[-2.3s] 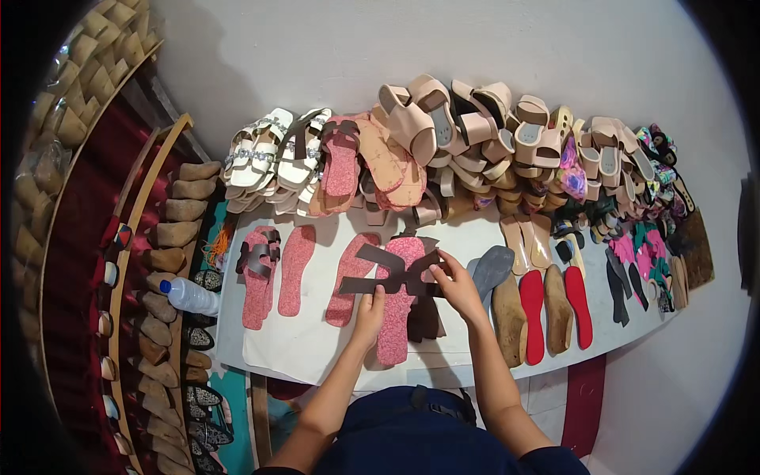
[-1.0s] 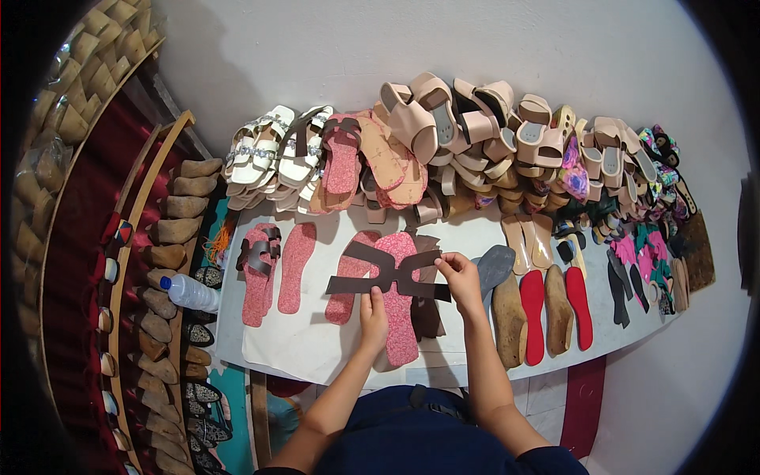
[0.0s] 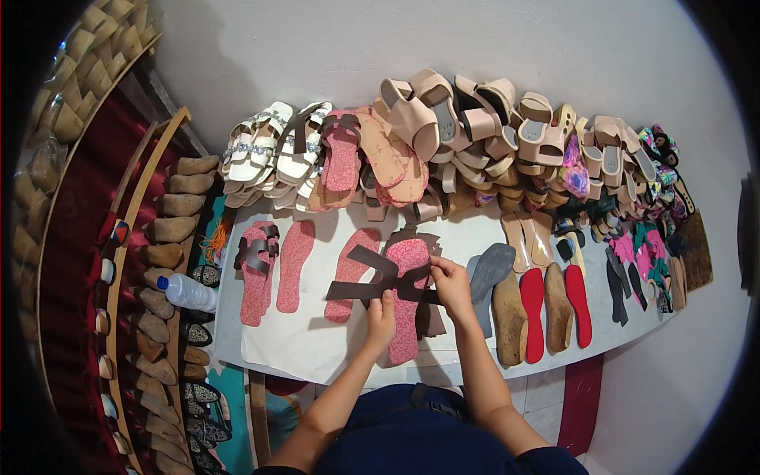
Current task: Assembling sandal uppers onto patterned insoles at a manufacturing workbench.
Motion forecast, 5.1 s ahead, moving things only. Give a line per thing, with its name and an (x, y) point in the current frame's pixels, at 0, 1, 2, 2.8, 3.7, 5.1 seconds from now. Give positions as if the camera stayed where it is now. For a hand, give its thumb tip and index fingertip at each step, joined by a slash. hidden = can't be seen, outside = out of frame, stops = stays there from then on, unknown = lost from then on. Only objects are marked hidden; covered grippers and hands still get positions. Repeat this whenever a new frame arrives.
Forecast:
pink patterned insole: (405, 299) (405, 298) (408, 290) (407, 288) (413, 285) (423, 283)
dark brown H-shaped sandal upper: (391, 278) (394, 273) (394, 264) (394, 263) (402, 259) (433, 257)
left hand: (388, 293)/(388, 283) (387, 283)/(390, 272) (385, 277)/(386, 267) (387, 276)/(387, 268) (391, 271)/(394, 269) (383, 274)/(389, 273)
right hand: (431, 268)/(426, 260) (428, 263)/(422, 262) (431, 273)/(428, 261) (433, 281)/(425, 262) (426, 278)/(429, 266) (440, 274)/(440, 266)

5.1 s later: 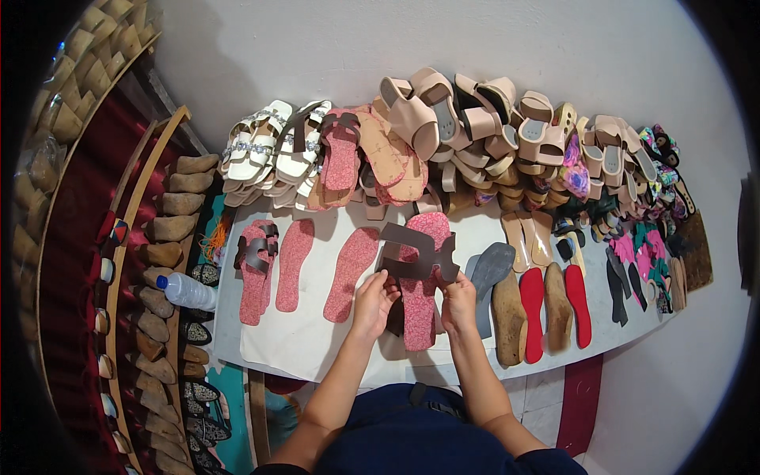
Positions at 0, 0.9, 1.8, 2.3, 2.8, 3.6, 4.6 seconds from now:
dark brown H-shaped sandal upper: (432, 256) (419, 258) (414, 268) (420, 266) (415, 262) stops
left hand: (382, 273)/(388, 273) (395, 289)/(401, 275) (399, 284)/(400, 273) (403, 282)/(405, 271) (400, 285)/(400, 268) (384, 255)/(393, 254) (387, 256)/(398, 256)
right hand: (439, 274)/(439, 266) (433, 278)/(433, 267) (428, 279)/(428, 269) (433, 277)/(425, 274) (425, 279)/(420, 277) (422, 284)/(416, 282) (422, 283)/(416, 283)

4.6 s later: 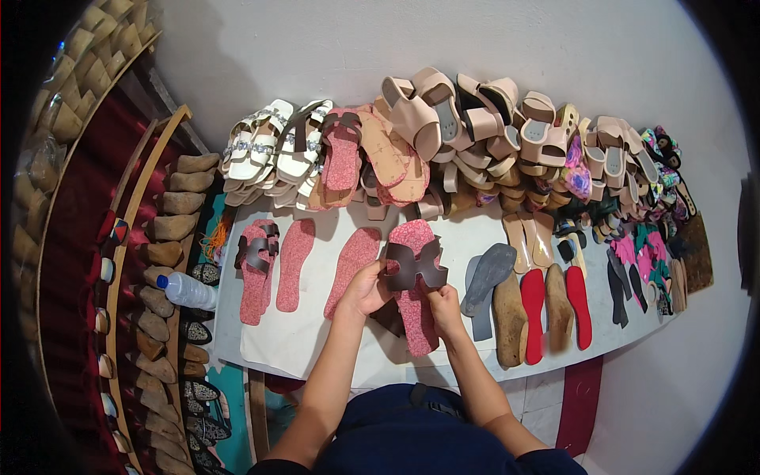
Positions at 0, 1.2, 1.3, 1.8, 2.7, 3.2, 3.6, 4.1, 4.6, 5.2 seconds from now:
pink patterned insole: (414, 290) (416, 289) (418, 289) (414, 290) (413, 289) (412, 287) (415, 284) (398, 288) (374, 293) (350, 296)
dark brown H-shaped sandal upper: (414, 266) (414, 264) (416, 262) (408, 273) (410, 264) (410, 260) (420, 254) (395, 263) (365, 268) (343, 268)
left hand: (388, 256)/(399, 257) (387, 264)/(392, 256) (386, 265)/(392, 255) (388, 270)/(395, 263) (388, 265)/(396, 262) (382, 263)/(393, 257) (400, 283)/(393, 264) (384, 282)/(383, 274) (357, 286)/(356, 279) (340, 290)/(335, 280)
right hand: (422, 284)/(417, 284) (424, 286)/(418, 285) (425, 285)/(420, 284) (419, 285)/(415, 285) (420, 286)/(415, 285) (421, 285)/(416, 281) (424, 284)/(419, 278) (411, 286)/(405, 286) (383, 290)/(374, 287) (363, 296)/(357, 292)

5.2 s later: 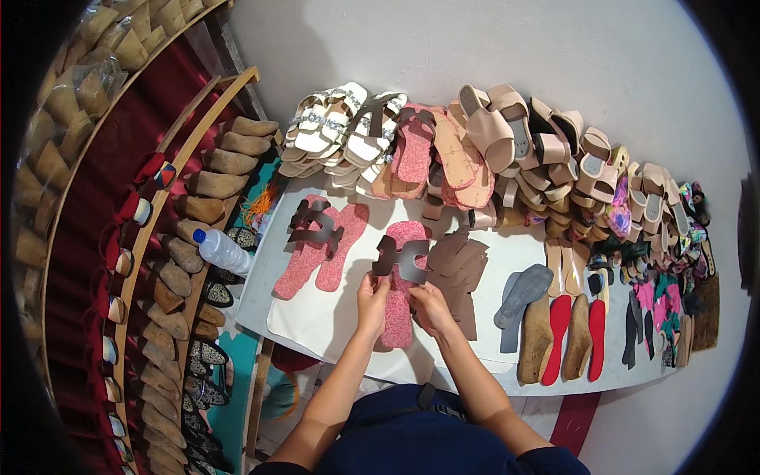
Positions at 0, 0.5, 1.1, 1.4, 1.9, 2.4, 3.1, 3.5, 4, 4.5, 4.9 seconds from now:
pink patterned insole: (400, 286) (372, 275) (333, 278) (326, 291) (333, 295) (335, 301) (325, 298) (315, 294) stops
dark brown H-shaped sandal upper: (398, 258) (366, 237) (317, 245) (311, 262) (321, 265) (324, 272) (308, 264) (299, 253) stops
pink sandal with dark brown upper: (305, 253) (305, 253) (305, 253) (305, 253) (305, 253) (305, 253) (312, 253) (319, 256) (318, 254) (326, 253) (325, 255)
left hand: (390, 279)/(387, 268) (377, 279)/(367, 261) (339, 286)/(333, 268) (332, 302)/(330, 287) (339, 302)/(337, 289) (338, 303)/(342, 295) (315, 262)/(308, 248) (315, 258)/(316, 251) (313, 255)/(317, 249) (321, 261)/(322, 254) (296, 257)/(287, 247)
right hand: (411, 289)/(406, 284) (387, 281)/(384, 285) (351, 303)/(350, 302) (341, 315)/(346, 312) (350, 314)/(359, 310) (365, 306)/(367, 308) (348, 302)/(359, 312) (341, 266)/(350, 258) (334, 250)/(347, 244) (341, 250)/(342, 246) (341, 251)/(345, 247)

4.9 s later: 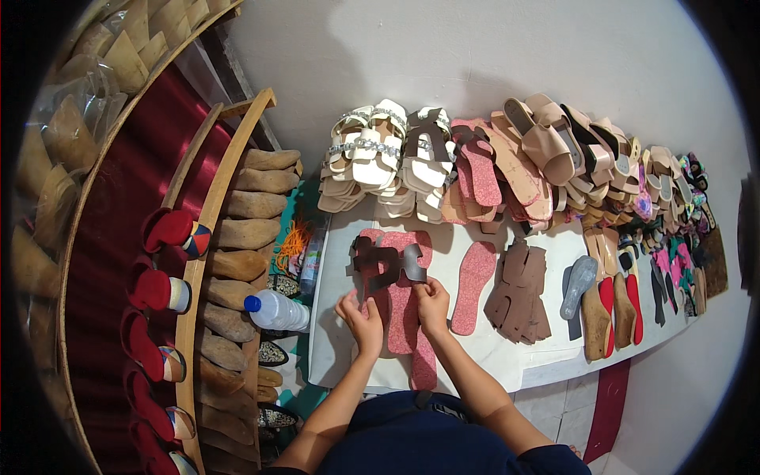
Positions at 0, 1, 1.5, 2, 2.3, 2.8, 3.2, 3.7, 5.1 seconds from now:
pink sandal with dark brown upper: (401, 293) (397, 293) (398, 295) (393, 300) (395, 300) (387, 304) (380, 301) (375, 318) (369, 310)
left hand: (368, 301)/(352, 292) (389, 290)/(388, 282) (370, 271)/(361, 258) (376, 265)/(378, 264) (380, 265)/(382, 266) (375, 268)/(378, 267) (362, 272)/(369, 271) (358, 289)/(358, 286) (369, 302)/(360, 295)
right hand: (417, 285)/(417, 279) (412, 285)/(414, 277) (413, 285)/(414, 277) (409, 289)/(410, 281) (410, 290)/(412, 282) (402, 294)/(403, 286) (395, 295)/(396, 292) (387, 309)/(390, 307) (387, 303)/(394, 297)

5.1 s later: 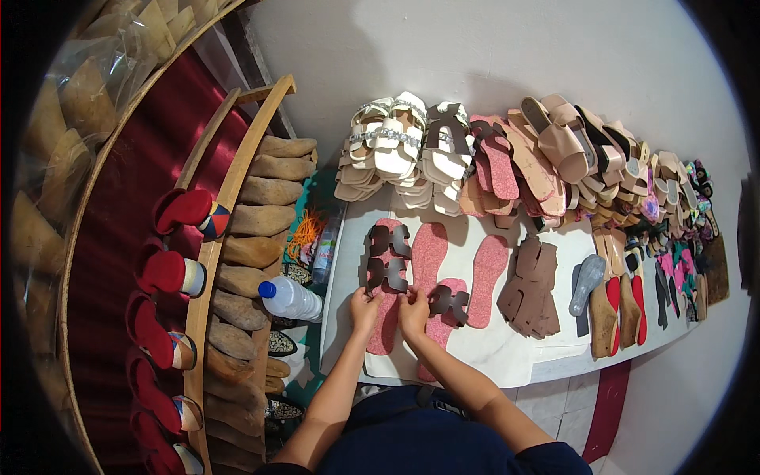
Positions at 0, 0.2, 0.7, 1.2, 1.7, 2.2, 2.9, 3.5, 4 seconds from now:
pink patterned insole: (441, 329) (441, 329) (441, 329) (441, 329) (447, 332) (444, 338) (397, 345) (383, 337) (382, 337)
dark brown H-shaped sandal upper: (449, 303) (449, 303) (449, 303) (449, 303) (453, 304) (447, 305) (399, 315) (385, 305) (384, 307)
left hand: (382, 293)/(373, 286) (382, 294)/(373, 287) (382, 298)/(361, 288) (379, 307)/(356, 291) (418, 332)/(407, 317) (429, 340)/(422, 330) (385, 350)/(379, 340) (372, 343)/(366, 333) (370, 342)/(359, 332)
right hand: (401, 295)/(408, 289) (403, 295)/(409, 290) (402, 296)/(414, 291) (404, 307)/(411, 299) (459, 326)/(465, 314) (455, 338)/(461, 325) (410, 345)/(416, 329) (394, 338)/(403, 322) (395, 334)/(403, 321)

